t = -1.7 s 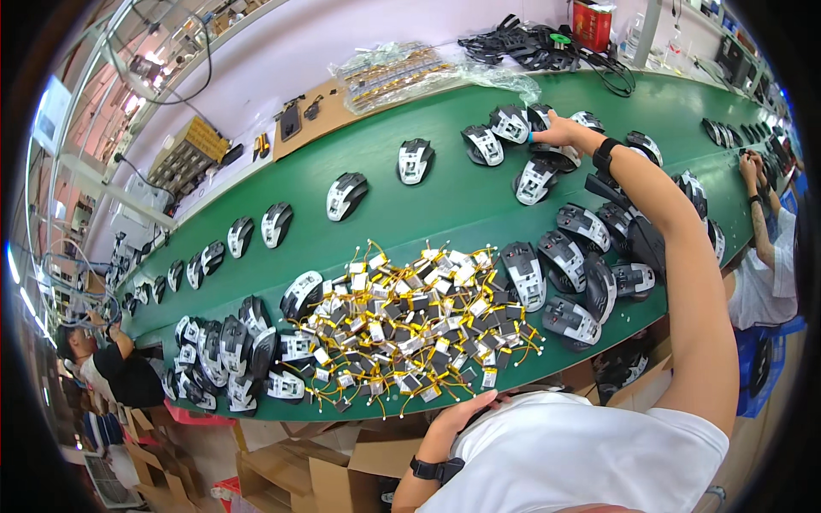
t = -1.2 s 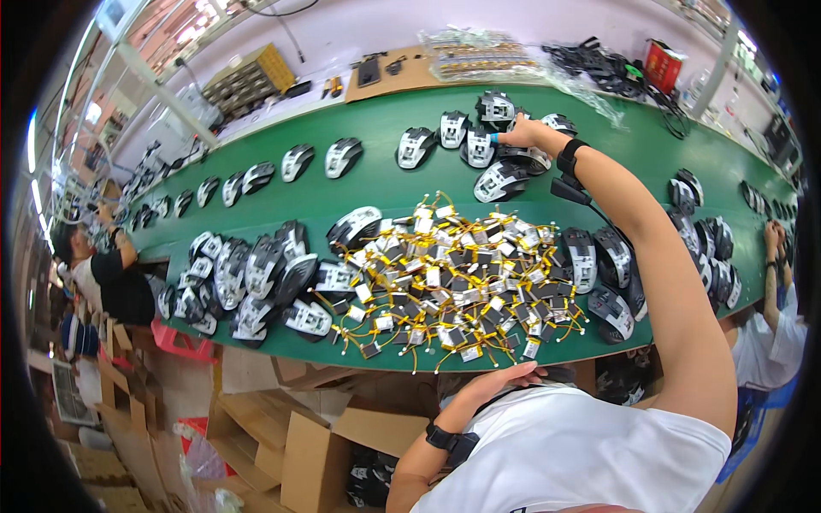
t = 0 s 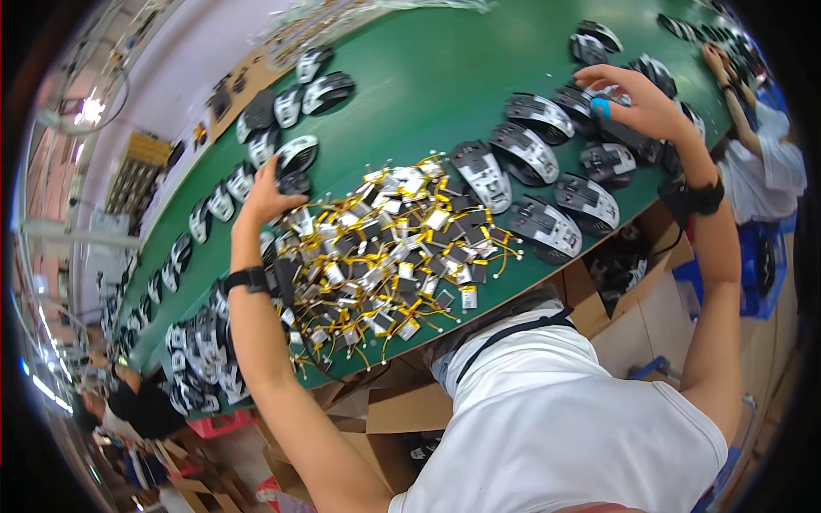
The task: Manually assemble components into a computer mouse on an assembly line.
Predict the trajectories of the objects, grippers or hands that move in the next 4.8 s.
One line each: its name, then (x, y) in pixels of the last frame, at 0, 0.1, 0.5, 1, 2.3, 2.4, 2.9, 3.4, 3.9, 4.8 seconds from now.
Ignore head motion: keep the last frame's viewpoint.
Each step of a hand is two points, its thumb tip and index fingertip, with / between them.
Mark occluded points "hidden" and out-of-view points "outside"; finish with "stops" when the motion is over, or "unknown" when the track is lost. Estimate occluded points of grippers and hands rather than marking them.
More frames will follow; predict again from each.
black and silver mouse shell: (296, 156) (300, 153) (296, 156) (286, 139) hidden hidden hidden hidden hidden hidden
black and silver mouse shell: (289, 105) (289, 105) (289, 105) (289, 105) (289, 105) (289, 105) (289, 105) (311, 92) (305, 92) hidden
black and silver mouse shell: (328, 92) (328, 92) (328, 92) (328, 92) (328, 92) (328, 92) (328, 92) (353, 84) (318, 96) (360, 78)
left hand: (302, 202)/(275, 154) (302, 201)/(276, 149) (305, 194)/(285, 140) (306, 174)/(269, 130) (353, 451)/(355, 447) (332, 452)/(333, 448) (255, 103)/(241, 98) (356, 106)/(326, 78) (342, 67)/(311, 87) (361, 73)/(331, 84)
right hand: (602, 109)/(582, 80) (622, 125)/(611, 98) (590, 213)/(595, 190) (611, 188)/(609, 169) (535, 211)/(517, 206) (535, 214)/(518, 209) (515, 277)/(508, 273) (487, 303)/(479, 294) (483, 307)/(476, 295) (507, 300)/(503, 285)

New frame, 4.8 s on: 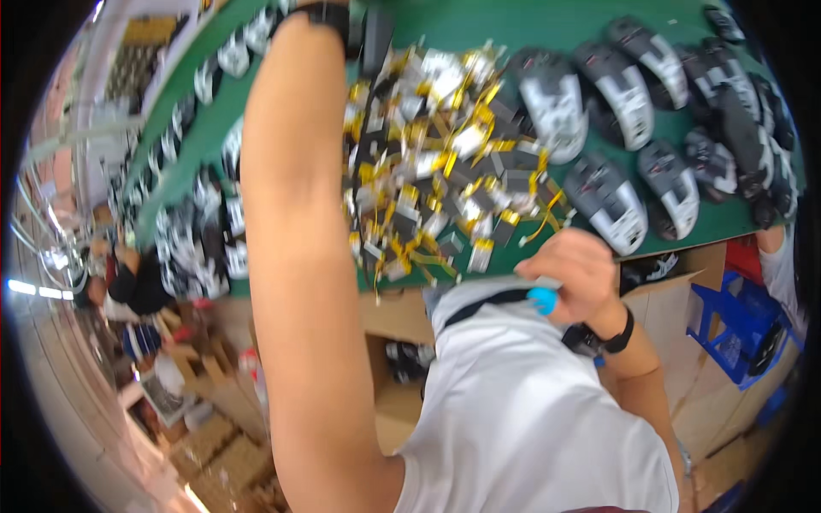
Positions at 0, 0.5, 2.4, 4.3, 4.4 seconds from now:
black and silver mouse shell: (233, 41) (233, 41) (233, 41) outside outside
black and silver mouse shell: (184, 102) (184, 102) (184, 102) (286, 10) (284, 8)
left hand: outside outside (314, 349)/(318, 347) outside outside/(339, 0)
right hand: (523, 290)/(525, 268) (529, 289)/(531, 276) (525, 271)/(526, 270) (523, 249)/(525, 248) (524, 249)/(525, 247)

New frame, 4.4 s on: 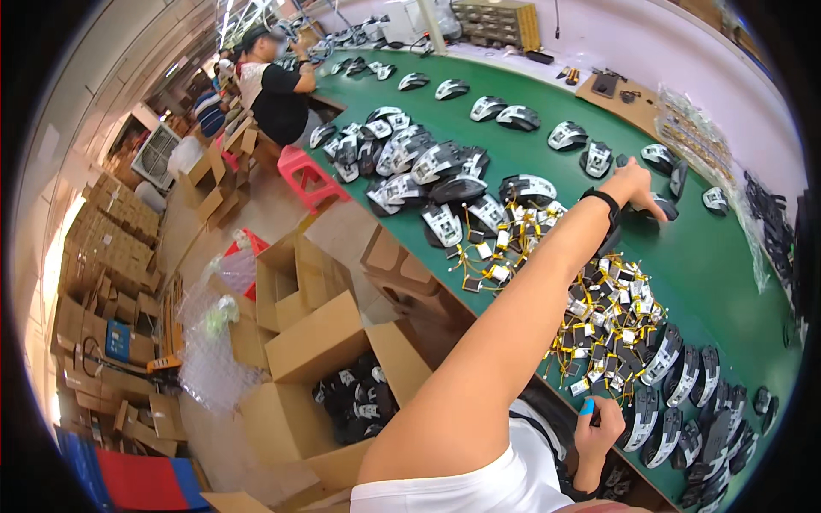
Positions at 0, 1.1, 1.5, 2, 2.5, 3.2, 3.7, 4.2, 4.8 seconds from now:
black and silver mouse shell: (658, 156) (658, 156) (658, 156) (658, 156) (673, 180) (669, 168) hidden hidden hidden
black mouse shell: (679, 178) (679, 178) (679, 178) (679, 178) (687, 202) (689, 202) (693, 221) hidden hidden
left hand: (660, 223)/(635, 196) (375, 393)/(374, 411) (354, 316)/(355, 314) (671, 158)/(662, 135) (686, 210)/(678, 190) (682, 203)/(676, 177) (688, 230)/(677, 212) (526, 144)/(517, 114) (373, 396)/(371, 408)
right hand: (589, 405)/(590, 405) (601, 403)/(598, 404) (592, 405)/(592, 403) (584, 409)/(587, 405) (577, 410)/(583, 403) (578, 396)/(585, 391) (578, 397)/(585, 392) (602, 401)/(600, 397) (618, 404)/(618, 395)

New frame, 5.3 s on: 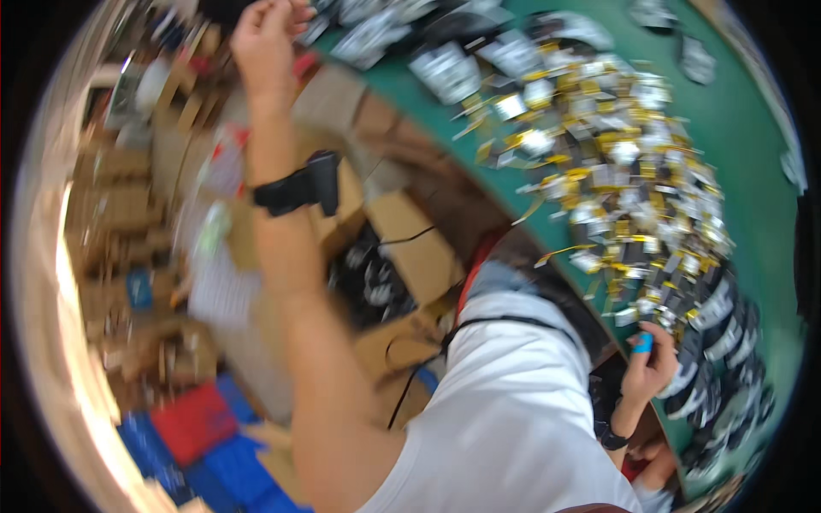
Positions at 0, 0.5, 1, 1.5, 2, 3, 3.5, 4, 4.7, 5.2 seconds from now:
black and silver mouse shell: (786, 153) (786, 153) (783, 166) (732, 49) (708, 53) hidden hidden hidden hidden hidden
black and silver mouse shell: (653, 13) (653, 13) (653, 13) (653, 13) (653, 13) (653, 13) (653, 13) (653, 13) (641, 7) (614, 0)
left hand: (283, 0)/(292, 0) (764, 107)/(758, 90) (779, 189)/(790, 171) (734, 69)/(729, 43) (697, 81)/(707, 50) (375, 282)/(350, 279) (305, 179)/(298, 178) (690, 34)/outside (643, 31)/outside (626, 6)/outside
right hand: (645, 333)/(645, 324) (633, 336)/(641, 326) (617, 341)/(633, 332) (631, 338)/(635, 330) (636, 336)/(641, 327) (642, 335)/(641, 324) (635, 337)/(638, 327) (643, 331)/(648, 321) (642, 325)/(642, 316) (629, 327)/(637, 315)

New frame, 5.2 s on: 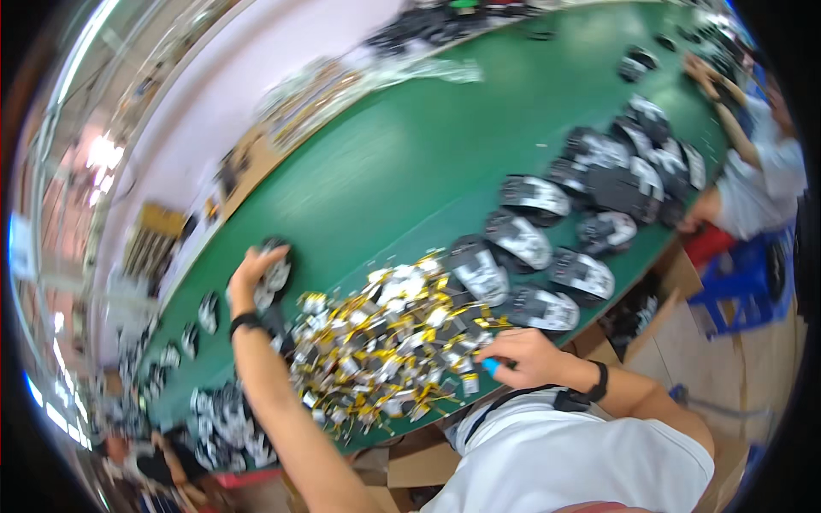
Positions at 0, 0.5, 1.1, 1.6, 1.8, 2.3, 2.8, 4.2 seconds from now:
black and silver mouse shell: (273, 263) (299, 244) (310, 239) hidden hidden hidden hidden hidden
black and silver mouse shell: (260, 290) (286, 270) (295, 274) hidden hidden hidden hidden hidden
black and silver mouse shell: (632, 69) (632, 69) (632, 69) (651, 79) (655, 80) (659, 79) (644, 75) (631, 71)
left hand: (279, 250)/(259, 250) (312, 238)/(282, 230) (322, 241)/(295, 225) unknown
right hand: (494, 365)/(482, 360) (496, 359)/(487, 352) (520, 383)/(502, 376) (656, 80)/(658, 70) (660, 86)/(656, 65) (647, 84)/(651, 80) (651, 98)/(651, 83) (520, 115)/(496, 115)

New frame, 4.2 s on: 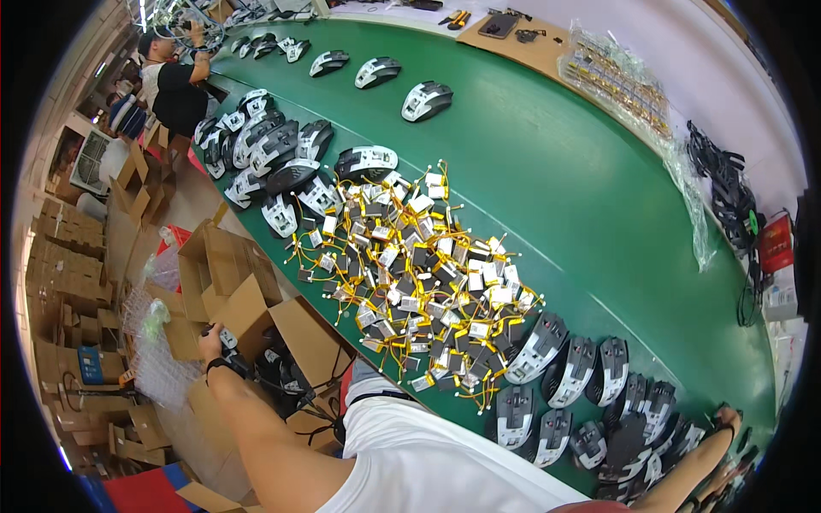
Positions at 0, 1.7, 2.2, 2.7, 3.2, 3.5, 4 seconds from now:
black and silver mouse shell: (726, 414) hidden (602, 391) (589, 413) (584, 416) stops
black and silver mouse shell: (734, 435) (734, 435) (734, 435) (636, 235) (609, 335) (450, 350) (399, 324)
left hand: (223, 316)/(222, 325) (220, 241)/(220, 236) (626, 181)/(642, 162) (650, 273)/(651, 226) (539, 386)/(602, 372) (399, 422)/(473, 358) (404, 386)/(435, 314)

